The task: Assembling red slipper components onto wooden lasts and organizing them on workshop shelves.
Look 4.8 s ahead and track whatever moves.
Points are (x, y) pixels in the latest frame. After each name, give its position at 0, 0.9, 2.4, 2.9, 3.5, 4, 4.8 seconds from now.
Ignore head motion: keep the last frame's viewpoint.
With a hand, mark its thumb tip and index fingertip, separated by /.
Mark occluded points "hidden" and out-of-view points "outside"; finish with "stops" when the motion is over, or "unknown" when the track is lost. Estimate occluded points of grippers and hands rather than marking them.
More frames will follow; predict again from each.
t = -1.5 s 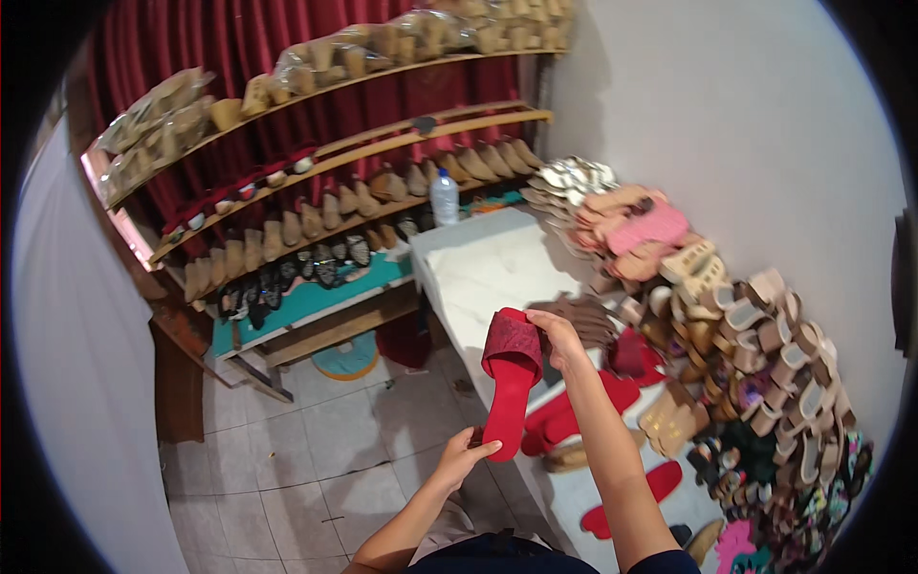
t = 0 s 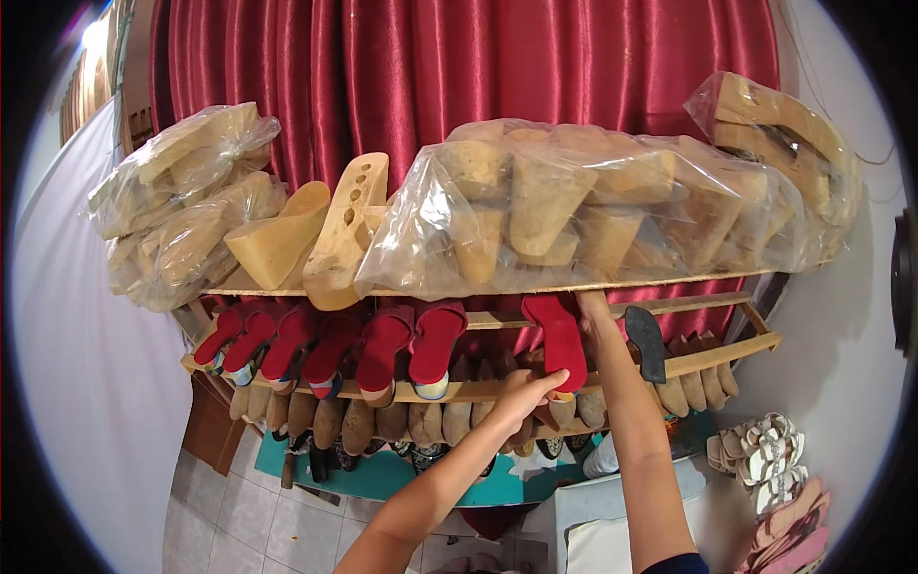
left hand: (567, 373)/(561, 381) (566, 358)/(531, 349) (564, 369)/(538, 343) (557, 371)/(551, 348) (563, 380)/(558, 356) (560, 375)/(555, 352) (552, 378)/(542, 359)

